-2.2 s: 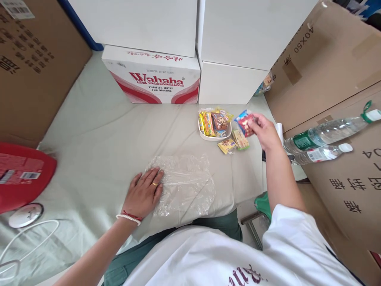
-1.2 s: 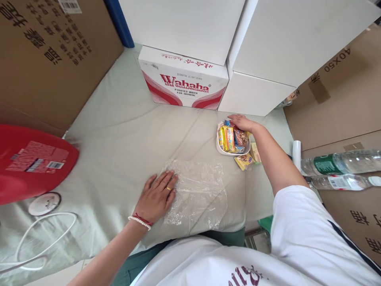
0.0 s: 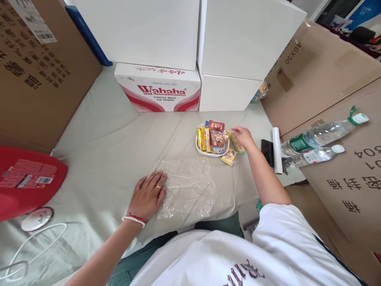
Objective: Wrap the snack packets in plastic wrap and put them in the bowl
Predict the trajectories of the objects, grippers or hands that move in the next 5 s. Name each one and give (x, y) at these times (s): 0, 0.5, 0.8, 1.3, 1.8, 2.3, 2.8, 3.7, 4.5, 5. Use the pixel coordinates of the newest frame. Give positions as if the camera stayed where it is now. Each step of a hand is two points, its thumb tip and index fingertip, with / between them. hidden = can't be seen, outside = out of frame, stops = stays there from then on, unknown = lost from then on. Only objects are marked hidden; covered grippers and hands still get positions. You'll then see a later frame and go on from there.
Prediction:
green-edged cracker packet: (237, 141) (232, 142) (238, 143) (242, 150) (224, 139) (220, 139) (219, 138) (216, 137) (204, 135) (203, 135)
right hand: (233, 129)/(230, 128) (229, 139)/(227, 135) (243, 139)/(245, 141) (241, 146)/(247, 152) (225, 138)/(222, 143) (229, 142)/(229, 136) (204, 128)/(212, 121) (221, 151)/(223, 146) (204, 144)/(206, 145) (211, 135)/(210, 128)

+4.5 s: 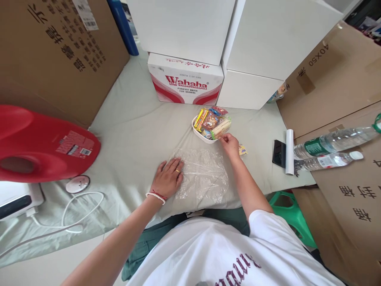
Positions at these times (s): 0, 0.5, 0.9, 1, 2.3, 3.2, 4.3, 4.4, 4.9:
green-edged cracker packet: (221, 128) (221, 128) (216, 130) (216, 130) (231, 149) (231, 150) (233, 152) (233, 152) (239, 154)
left hand: (181, 172)/(185, 162) (181, 172)/(185, 163) (182, 172)/(186, 163) (182, 172)/(186, 163) (174, 181)/(177, 167) (176, 182)/(179, 169) (176, 181)/(179, 169) (176, 182)/(179, 169) (183, 192)/(179, 167)
right hand: (220, 137)/(221, 138) (229, 128)/(228, 121) (219, 128)/(216, 124) (220, 130)/(217, 124) (236, 154)/(235, 152) (238, 147)/(236, 145) (252, 147)/(250, 143) (243, 153)/(241, 148) (249, 161)/(248, 150)

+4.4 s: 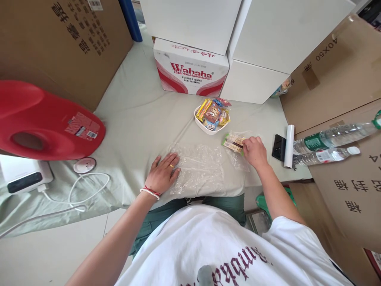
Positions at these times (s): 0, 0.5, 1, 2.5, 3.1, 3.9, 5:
green-edged cracker packet: (234, 144) (239, 146) (263, 155) (197, 167) (189, 173) (189, 173) (186, 168)
clear plastic wrap sheet: (198, 169) (198, 169) (198, 169) (198, 169) (198, 169) (189, 166) (191, 169)
left hand: (178, 169)/(180, 158) (185, 180)/(180, 156) (185, 182)/(180, 156) (186, 188)/(180, 155) (156, 191)/(171, 174) (150, 172)/(157, 166) (170, 163)/(165, 164)
right hand: (243, 145)/(242, 141) (249, 153)/(248, 143) (271, 152)/(274, 152) (201, 172)/(200, 160) (210, 201)/(204, 180) (212, 152)/(209, 148) (187, 173)/(192, 176)

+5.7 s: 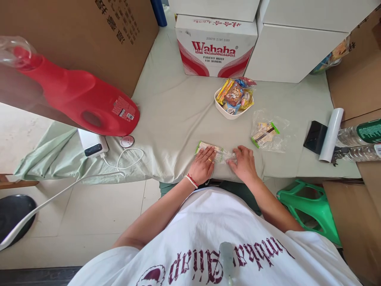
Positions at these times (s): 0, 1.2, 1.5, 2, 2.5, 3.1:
green-edged cracker packet: (210, 150) (196, 151) (199, 150) (202, 148) (199, 150) (206, 151)
clear plastic wrap sheet: (218, 154) (197, 153) (199, 151) (200, 151) (199, 156) (207, 151)
left hand: (213, 163)/(217, 152) (192, 162)/(192, 154) (191, 159)/(192, 156) (193, 154)/(197, 152) (189, 168)/(197, 162) (207, 150)/(205, 145)
right hand: (231, 158)/(233, 152) (196, 158)/(198, 146) (205, 149)/(201, 148) (199, 156)/(201, 148) (198, 154)/(200, 145) (213, 140)/(210, 143)

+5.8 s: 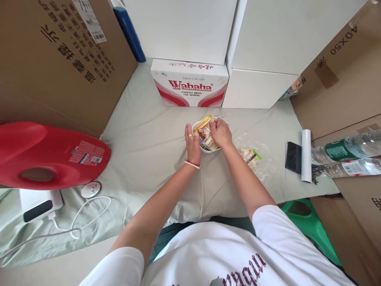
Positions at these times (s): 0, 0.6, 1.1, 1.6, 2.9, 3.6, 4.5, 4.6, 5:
green-edged cracker packet: (210, 137) (219, 139) stops
small yellow snack packet: hidden hidden hidden (248, 159) (230, 118) (207, 123) (218, 123) stops
white bowl of snacks: hidden (210, 134) (210, 134) (210, 134) (210, 134) (210, 134) (212, 133) (212, 133) (219, 132)
clear plastic wrap sheet: (210, 137) (217, 137) (217, 137) (217, 137) (217, 137) hidden hidden hidden hidden
clear plastic wrap sheet: (253, 158) (253, 158) (253, 160) (225, 185) (222, 188) stops
right hand: (212, 119)/(213, 122) (274, 148)/(271, 150) (241, 184)/(237, 180) (203, 211)/(197, 207) (234, 113)/(233, 118) (204, 124)/(206, 114) (230, 144)/(229, 138) (231, 143)/(228, 138) (231, 146)/(232, 145)

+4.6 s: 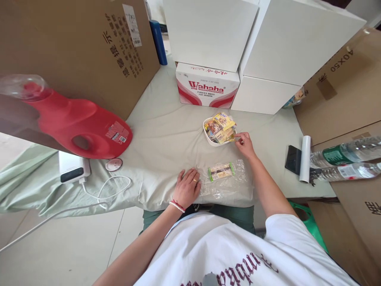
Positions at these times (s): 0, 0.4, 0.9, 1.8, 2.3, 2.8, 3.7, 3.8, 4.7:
green-edged cracker packet: (221, 172) (221, 172) (221, 172) (221, 172) (221, 172) (221, 172) (222, 168) (221, 164) (221, 164)
small yellow snack packet: (224, 122) (224, 122) (283, 122) (298, 100) hidden hidden hidden hidden hidden
white bowl of snacks: (220, 130) (225, 131) (273, 130) (289, 109) (289, 102) hidden hidden hidden hidden
clear plastic wrap sheet: (225, 180) (225, 180) (225, 180) (225, 180) (225, 180) (225, 180) (225, 173) stops
right hand: (236, 140)/(234, 136) (235, 143)/(237, 143) (273, 142)/(277, 142) (282, 116)/(288, 118) (281, 105)/(286, 103) (274, 115)/(276, 115) (224, 148)/(222, 149) (230, 141)/(228, 138) (235, 194)/(229, 193)

